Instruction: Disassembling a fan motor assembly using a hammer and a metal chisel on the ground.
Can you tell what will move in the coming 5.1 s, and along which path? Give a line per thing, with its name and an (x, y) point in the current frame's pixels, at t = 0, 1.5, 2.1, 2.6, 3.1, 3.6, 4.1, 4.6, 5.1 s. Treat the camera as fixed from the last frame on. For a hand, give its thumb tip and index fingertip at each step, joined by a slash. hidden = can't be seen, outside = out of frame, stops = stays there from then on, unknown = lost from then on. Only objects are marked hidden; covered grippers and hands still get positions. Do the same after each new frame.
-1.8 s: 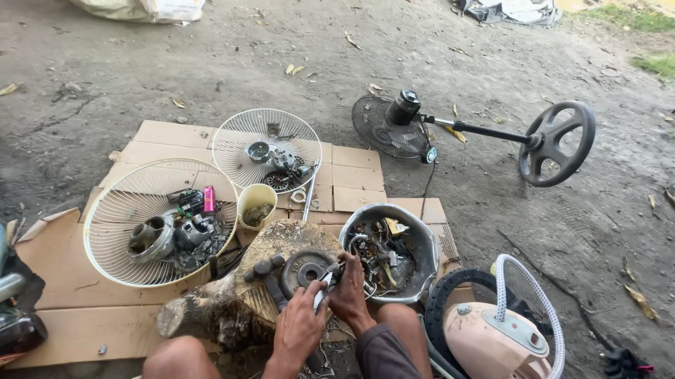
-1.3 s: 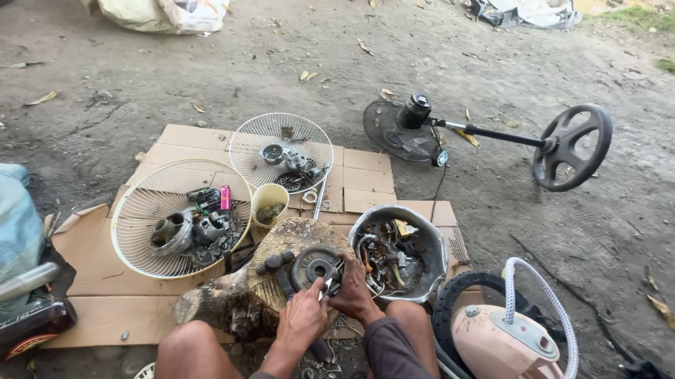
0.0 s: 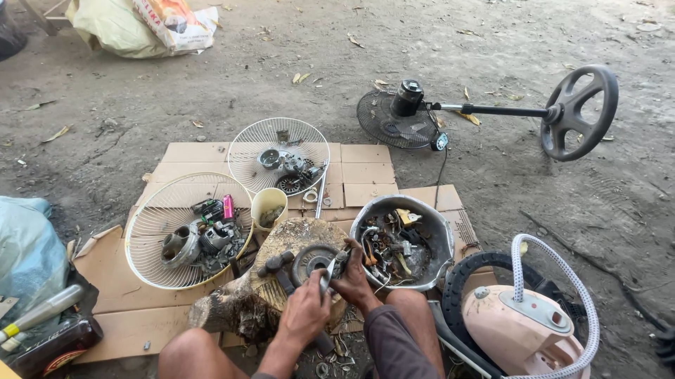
steel knife blade: (325, 281) (323, 277) (290, 284) (314, 282) (327, 286) (332, 288) (335, 280) (323, 288) (323, 288)
small metal motor part with wires: (341, 261) (337, 267) (344, 267) (329, 273) (340, 273) (351, 272) (348, 274) (336, 271) (333, 271)
left hand: (323, 290)/(323, 272) (309, 293)/(313, 284) (307, 279)/(299, 275) (325, 285)/(315, 288) (334, 287)/(329, 287) (338, 292)/(328, 283) (329, 288)/(326, 287) (311, 289)/(312, 296) (322, 288)/(315, 298)
right hand: (318, 277)/(345, 239) (322, 286)/(336, 243) (322, 283)/(348, 242) (324, 291)/(338, 243) (354, 254)/(343, 268) (364, 252)/(355, 265) (361, 257)/(359, 266) (342, 259)/(345, 265) (339, 259)/(341, 265)

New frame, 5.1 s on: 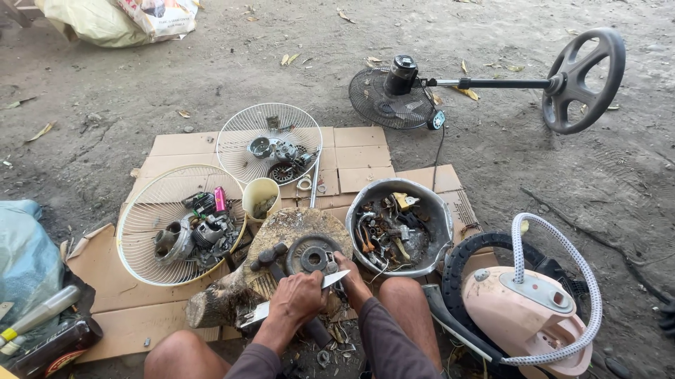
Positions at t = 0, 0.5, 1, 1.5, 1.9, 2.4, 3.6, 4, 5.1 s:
steel knife blade: (322, 281) (324, 278) (321, 276) (323, 271) (318, 266) (328, 279) (303, 266) (343, 276) (343, 266)
small metal motor part with wires: (331, 263) (329, 262) (326, 262) (345, 271) (345, 261) (343, 263) (362, 256) (354, 259) (349, 264)
left hand: (321, 282)/(314, 292) (318, 280)/(312, 286) (313, 270)/(309, 281) (336, 270)/(314, 284) (310, 283)/(308, 281) (318, 288)/(313, 288) (307, 268)/(300, 259) (342, 285)/(342, 262) (340, 273)/(332, 254)
right hand: (337, 252)/(340, 257) (337, 254)/(338, 258) (334, 254)/(332, 259) (350, 250)/(340, 268) (355, 244)/(351, 247) (355, 241)/(355, 260) (367, 237)/(353, 250) (355, 240)/(344, 246) (353, 246)/(344, 261)

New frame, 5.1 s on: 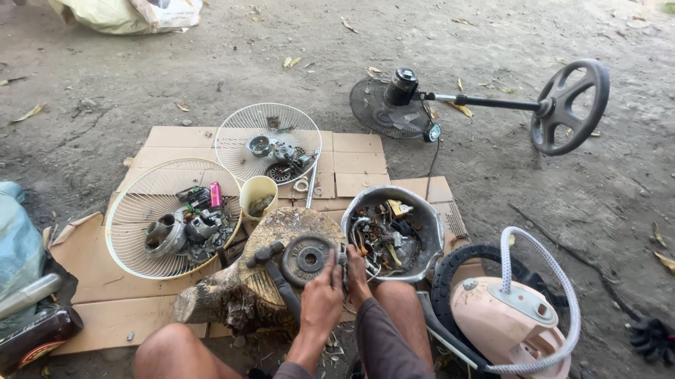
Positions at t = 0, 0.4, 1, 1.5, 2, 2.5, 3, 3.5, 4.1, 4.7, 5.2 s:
steel knife blade: (340, 263) (253, 274) (263, 264) (237, 271) (276, 252) (218, 291) (243, 230) (282, 229) (290, 238) stops
ball-peen hammer with black handle: (285, 288) (285, 288) (285, 288) (285, 288) (285, 288) (285, 288) (285, 288) (285, 288) (288, 295) (307, 295) (323, 281)
small metal motor part with wires: (344, 262) (337, 257) (321, 263) (322, 267) (332, 265) (339, 268) (326, 267) stops
left hand: (337, 270)/(329, 250) (264, 288)/(245, 273) (277, 294)/(258, 269) (250, 296)/(241, 281) (250, 289)/(239, 274) (237, 308)/(230, 299) (249, 263)/(250, 245) (266, 249)/(274, 239) (293, 311)/(272, 312) (290, 315)/(286, 314) (304, 309)/(298, 295)
right hand: (348, 245)/(339, 259) (323, 267)/(356, 240) (316, 284)/(329, 250) (315, 287)/(329, 250) (335, 284)/(351, 249) (331, 289)/(351, 254) (327, 291)/(335, 250) (324, 293)/(334, 253) (318, 289)/(332, 249) (318, 285)/(329, 245) (317, 287)/(324, 249)

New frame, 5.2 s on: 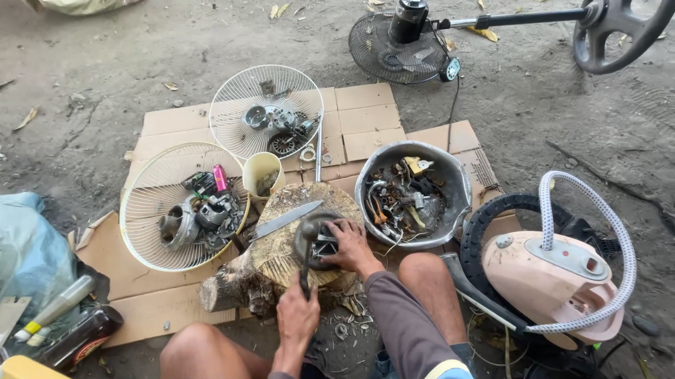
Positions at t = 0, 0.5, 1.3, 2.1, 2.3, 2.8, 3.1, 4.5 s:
ball-peen hammer with black handle: (305, 278) (188, 290) (302, 268) (290, 238) (297, 273) (296, 276) (283, 286) (264, 287)
small metal motor part with wires: (326, 243) (327, 242) (326, 238) (329, 237) (325, 238) (328, 231) (331, 240) (330, 257)
left hand: (311, 286)/(304, 273) (268, 273)/(249, 270) (307, 278)/(306, 273) (307, 251)/(302, 225) (309, 280)/(310, 276) (306, 286)/(305, 284) (295, 294)/(302, 298) (301, 278)/(302, 269)
right hand: (324, 261)/(326, 222) (324, 263)/(329, 223) (324, 258)/(328, 218) (328, 256)/(328, 216) (327, 256)/(328, 216) (322, 251)/(332, 212) (333, 262)/(334, 221) (334, 273)/(332, 232)

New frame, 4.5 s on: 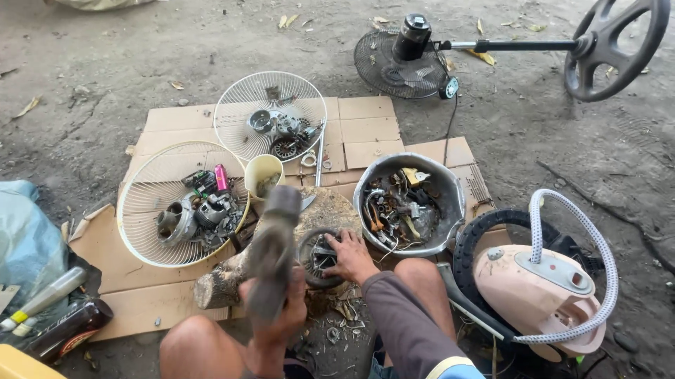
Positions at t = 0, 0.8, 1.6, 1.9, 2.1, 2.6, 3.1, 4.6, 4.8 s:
ball-peen hammer with black handle: (271, 268) (302, 278) (307, 279) (306, 277) (300, 284) (250, 274) (298, 280) (307, 278) (292, 285)
small metal motor part with wires: (324, 257) (324, 259) (329, 256) (325, 254) (324, 252) (328, 249) (330, 246) (335, 242) (331, 240)
left hand: (300, 269)/(301, 261) (307, 282)/(307, 280) (309, 277)/(310, 275) (313, 274)/(316, 281) (306, 290)/(305, 291) (250, 287)/(254, 279) (307, 279)/(309, 285) (309, 279)/(308, 278) (298, 289)/(302, 298)
right hand: (326, 273)/(327, 233) (326, 273)/(327, 233) (322, 270)/(324, 229) (322, 270)/(326, 230) (323, 269)/(326, 230) (325, 269)/(329, 231) (326, 263)/(333, 224) stops

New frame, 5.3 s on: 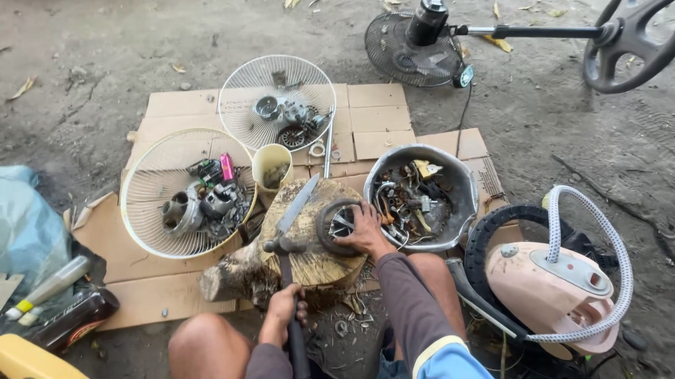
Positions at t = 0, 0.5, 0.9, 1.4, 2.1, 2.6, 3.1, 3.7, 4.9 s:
ball-peen hammer with black handle: (289, 291) (288, 301) (288, 300) (288, 301) (288, 299) (288, 301) (286, 301) (293, 261) (309, 277)
small metal motor part with wires: (343, 224) (335, 244) (342, 239) (338, 244) (329, 246) stops
round iron weight plate: (343, 226) (327, 253) stops
left hand: (295, 289)/(300, 298) (292, 288)/(296, 296) (292, 287)/(298, 295) (293, 287)/(298, 293) (293, 285)/(297, 293) (292, 287)/(298, 292) (292, 288)/(298, 295) (309, 270)/(312, 269) (312, 280)/(313, 279)
right hand: (335, 245)/(347, 210) (334, 265)/(333, 222) (345, 263)/(337, 220) (338, 265)/(345, 215) (342, 247)/(340, 247) (334, 268)/(342, 225) (333, 267)/(342, 226) (331, 270)/(333, 226) (331, 268)/(332, 226)

